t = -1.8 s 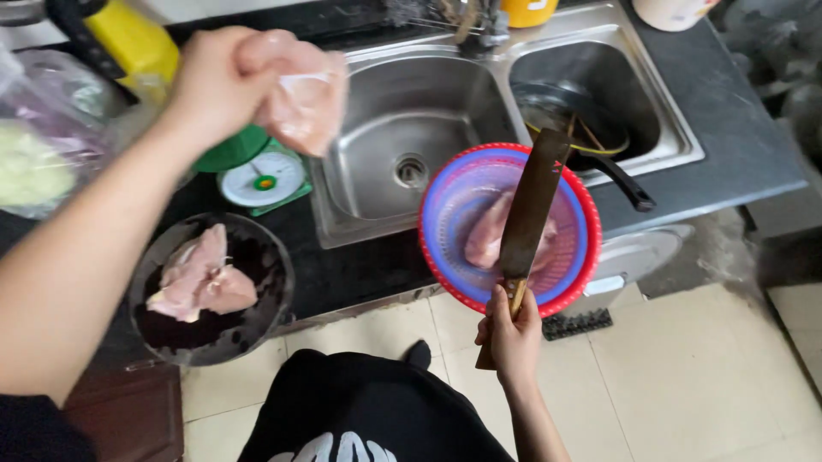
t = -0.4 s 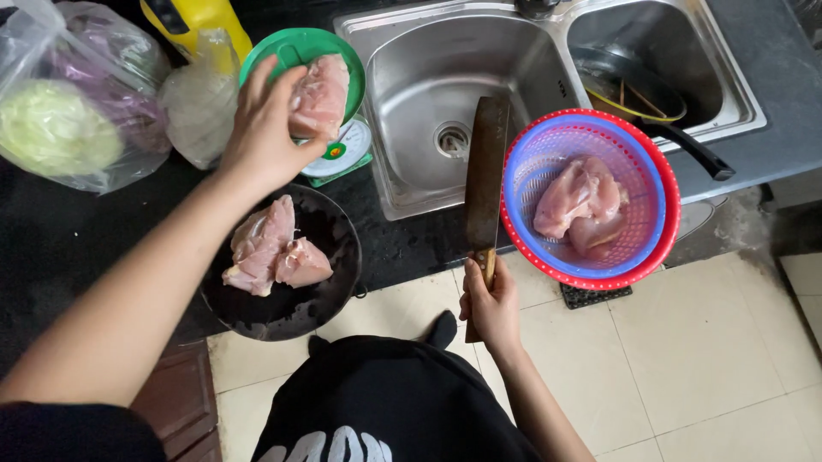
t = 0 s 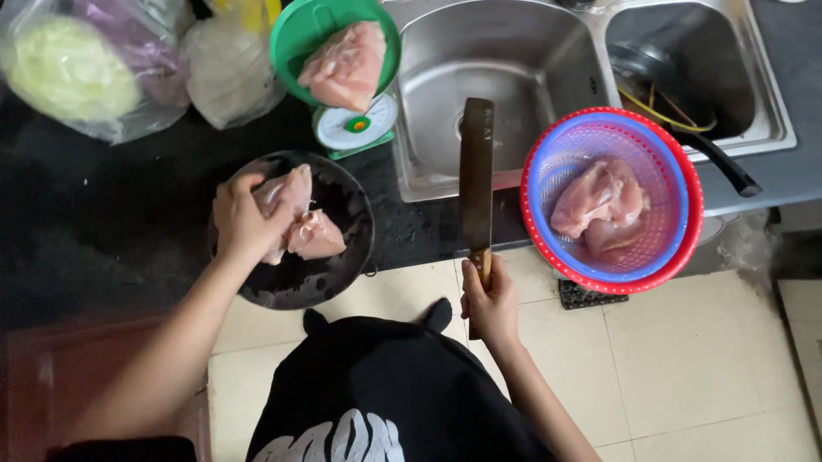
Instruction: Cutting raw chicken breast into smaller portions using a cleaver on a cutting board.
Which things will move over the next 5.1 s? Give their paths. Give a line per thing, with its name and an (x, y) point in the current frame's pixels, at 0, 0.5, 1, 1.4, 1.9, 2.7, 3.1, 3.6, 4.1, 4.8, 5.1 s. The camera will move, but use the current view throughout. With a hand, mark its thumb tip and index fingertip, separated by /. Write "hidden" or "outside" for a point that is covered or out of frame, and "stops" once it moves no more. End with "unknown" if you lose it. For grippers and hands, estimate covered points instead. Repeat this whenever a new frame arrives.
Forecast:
cleaver with wooden handle: (477, 199) (391, 224) (396, 225) (383, 225) (407, 218) (451, 222) (458, 222) (452, 227) (416, 220) (366, 214) (386, 213)
broad raw chicken breast piece: (347, 65) (347, 65) (347, 65) (347, 65) (347, 65) (363, 68) (362, 65) (345, 48) (283, 186) (313, 192) (302, 192)
long raw chicken breast piece: (283, 208) (287, 210) (256, 225) (257, 222) (248, 238) stops
small raw chicken chunk: (316, 236) (316, 236) (316, 236) (316, 236) (316, 236) (316, 236) (316, 236) (316, 236) (316, 236) (316, 236) (329, 248)
left hand: (287, 201)/(257, 177) (289, 238)/(251, 199) (246, 236)/(223, 228) (264, 254)/(235, 208) (322, 256)/(318, 204) (370, 127)/(363, 62) (363, 115)/(359, 58) (347, 81)/(326, 31) (269, 191)/(263, 159) (311, 207)/(294, 194) (317, 268)/(324, 237)
right hand: (466, 262)/(466, 268) (417, 287)/(425, 282) (417, 288)/(425, 286) (410, 286)/(420, 283) (428, 283)/(436, 279) (461, 291)/(470, 284) (468, 291)/(476, 284) (466, 293)/(474, 289) (435, 284)/(443, 280) (395, 272)/(408, 269) (412, 272)/(425, 270)

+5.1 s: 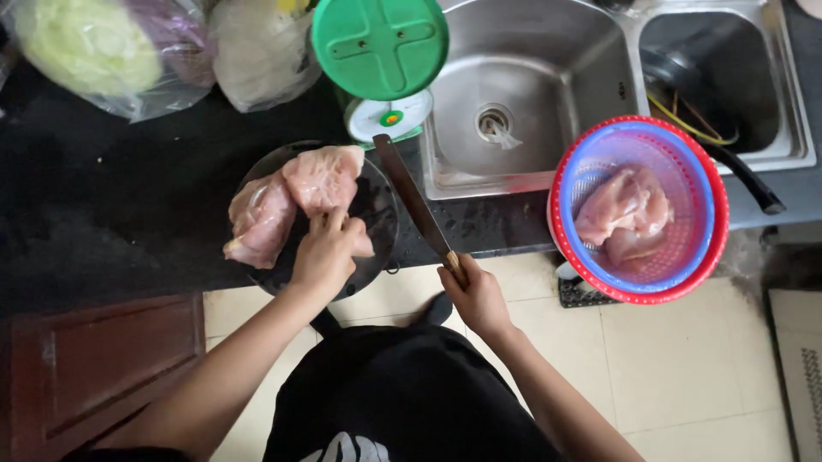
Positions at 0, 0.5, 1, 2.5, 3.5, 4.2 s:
cleaver with wooden handle: (420, 209) (465, 222) (464, 223) (398, 238) (363, 207) (506, 224)
broad raw chicken breast piece: (322, 178) (322, 178) (322, 178) (352, 205) (342, 202) (341, 220)
small raw chicken chunk: (355, 239) (402, 64) (396, 69) stops
small ragged raw chicken offcut: hidden hidden hidden hidden (371, 191) (402, 204)
left hand: (345, 259)/(355, 229) (396, 93)/(402, 44) (338, 107)/(302, 82) (362, 228)/(344, 201) (361, 220)/(344, 195) (394, 222)/(402, 214)
right hand: (442, 272)/(454, 271) (478, 288)/(485, 283) (480, 292)/(487, 288) (442, 300)/(442, 270) (400, 265)/(410, 252) (520, 297)/(529, 280)

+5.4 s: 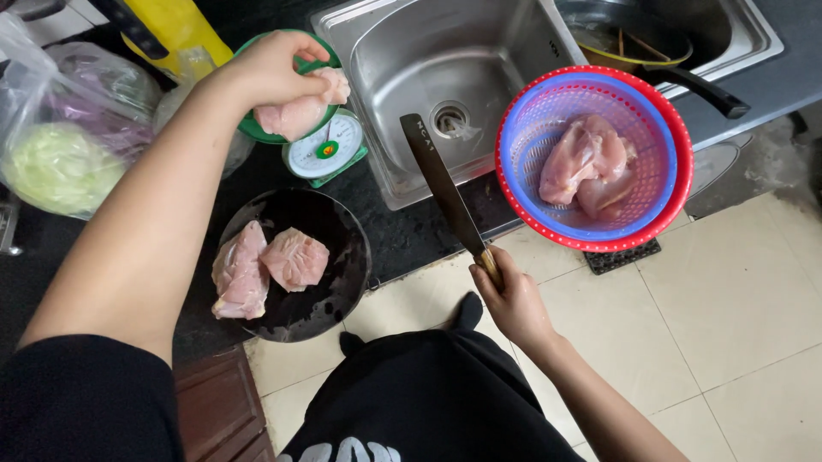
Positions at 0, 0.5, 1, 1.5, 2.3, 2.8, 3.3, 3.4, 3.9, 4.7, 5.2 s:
cleaver with wooden handle: (450, 199) (437, 201) (436, 205) (453, 203) (283, 219) (302, 220) stops
small raw chicken chunk: (290, 114) (290, 114) (301, 122) (273, 98) (235, 311) (282, 302) (543, 171) (552, 164) (522, 149) (530, 146) (530, 146)
small ragged raw chicken offcut: (331, 86) (323, 89) (328, 85) (287, 51) (212, 275) (274, 255) (564, 131) (573, 130) (563, 131) (550, 133) (550, 133)
left hand: (324, 87)/(324, 59) (324, 122)/(308, 54) (344, 110)/(325, 74) (293, 65)/(285, 53) (204, 285)/(215, 276) (270, 263)/(273, 254) (580, 140)/(547, 141) (574, 129)/(555, 134) (542, 136)/(538, 120) (277, 277)/(258, 259) (309, 271)/(274, 237)
right hand: (474, 271)/(483, 256) (464, 271)/(473, 256) (461, 275)/(470, 259) (473, 276)/(480, 259) (336, 248)/(323, 221) (431, 250)/(424, 241) (586, 250)/(583, 244) (597, 256)/(593, 248) (614, 260)/(609, 252) (386, 267)/(376, 254) (376, 274)/(369, 260)

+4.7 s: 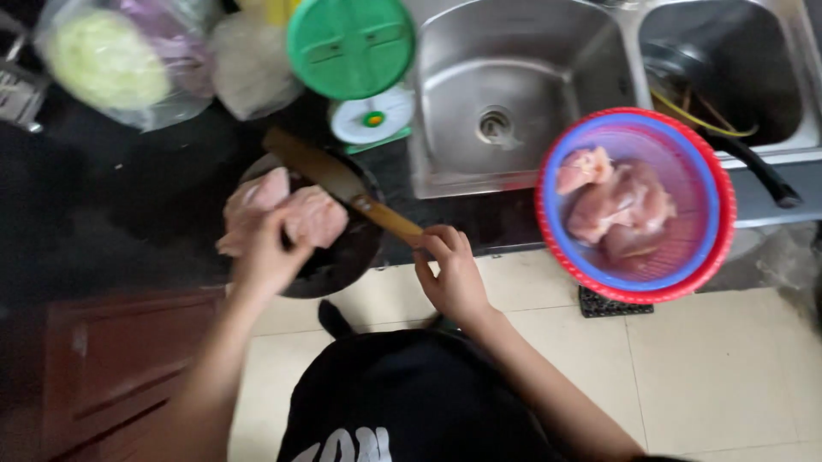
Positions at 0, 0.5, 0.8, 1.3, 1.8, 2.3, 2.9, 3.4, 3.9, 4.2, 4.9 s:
cleaver with wooden handle: (340, 182) (340, 182) (340, 182) (340, 182) (340, 182) (340, 182) (340, 182) (363, 193) (399, 231) (338, 240) (323, 257)
broad raw chicken breast piece: (316, 216) (323, 212) (326, 221) (365, 82) (358, 79) (356, 78) (354, 75) (310, 124) (315, 205) (328, 212) (322, 214)
left hand: (308, 236)/(295, 213) (337, 239)/(312, 196) (334, 241)/(322, 212) (360, 90)/(352, 55) (363, 81)/(342, 61) (370, 79)/(323, 34) (352, 72)/(336, 43) (291, 109)/(283, 117) (293, 218)/(310, 223) (306, 244)/(313, 249) (311, 251)/(309, 259)
right hand: (419, 256)/(413, 241) (407, 260)/(405, 245) (436, 265)/(434, 248) (471, 263)/(471, 246) (476, 264)/(475, 249) (473, 264)/(473, 250) (441, 253)/(438, 239) (394, 237)/(391, 203) (432, 303)/(441, 274) (398, 303)/(397, 264) (393, 304)/(369, 270)

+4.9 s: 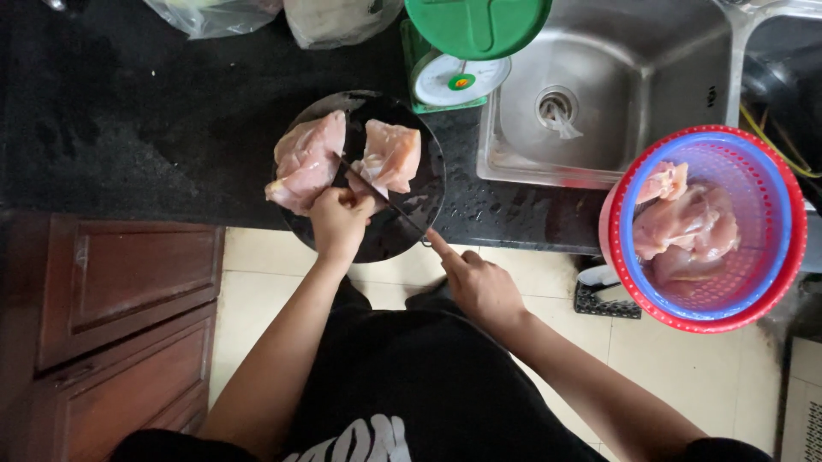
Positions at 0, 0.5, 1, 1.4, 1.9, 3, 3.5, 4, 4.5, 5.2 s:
cleaver with wooden handle: (392, 208) (413, 217) (497, 194) (525, 211) (558, 223) (562, 221) (450, 175) (456, 163) stops
broad raw chicken breast piece: (388, 158) (393, 152) (402, 149) (424, 154) (496, 20) (492, 31) (538, 55) (682, 228) (620, 223) (666, 224)
long raw chicken breast piece: (307, 162) (307, 162) (307, 162) (307, 162) (307, 162) (307, 162) (307, 162) (307, 162) (307, 162) (326, 144)
left hand: (368, 195)/(361, 203) (353, 197)/(350, 207) (386, 188)/(416, 117) (424, 183)/(444, 128) (490, 58)/outside (472, 79)/outside (546, 94)/(566, 7) (676, 244)/(727, 217) (624, 235)/(627, 213) (335, 144)/(310, 108)
right hand: (450, 271)/(434, 231) (477, 283)/(456, 238) (512, 273)/(526, 231) (524, 286)/(542, 247) (540, 292)/(565, 257) (544, 289)/(564, 254) (471, 230)/(450, 191) (552, 292)/(553, 267) (640, 326)/(642, 310) (529, 234)/(526, 220)

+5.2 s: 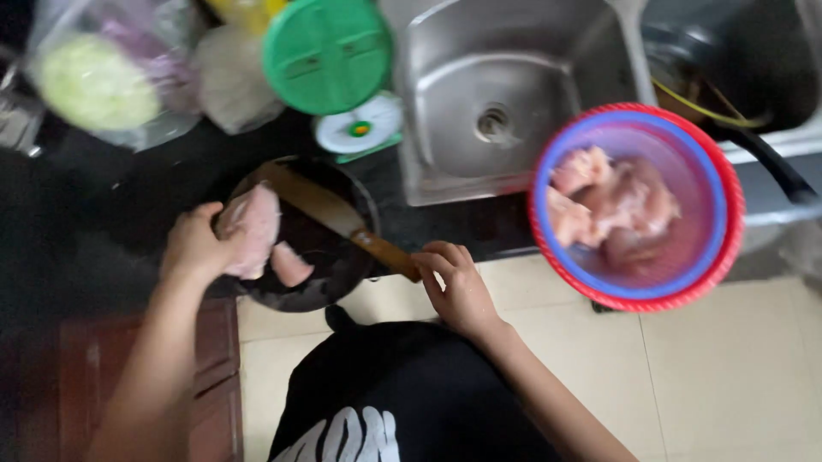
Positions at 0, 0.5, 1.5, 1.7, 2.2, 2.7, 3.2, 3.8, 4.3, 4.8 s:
cleaver with wooden handle: (337, 216) (311, 229) (288, 251) (327, 244) (363, 247) (379, 248) (383, 247) (378, 255) (376, 249) (274, 248)
long raw chicken breast piece: (250, 228) (250, 227) (275, 216) (225, 208) (332, 75) (347, 83) (350, 84) (357, 78) (272, 167) (290, 207)
left hand: (244, 230)/(216, 205) (260, 259)/(210, 223) (273, 250)/(239, 205) (225, 226)/(195, 190) (336, 107)/(311, 44) (341, 122)/(316, 50) (350, 128)/(302, 41) (343, 120)/(312, 39) (269, 199)/(240, 154) (292, 244)/(237, 203)
right hand: (424, 270)/(417, 258) (365, 287)/(365, 249) (353, 307)/(354, 270) (383, 304)/(385, 271) (406, 297)/(406, 266) (418, 299)/(418, 264) (421, 298)/(422, 264) (417, 305)/(416, 271) (413, 302)/(417, 270) (346, 305)/(330, 263)

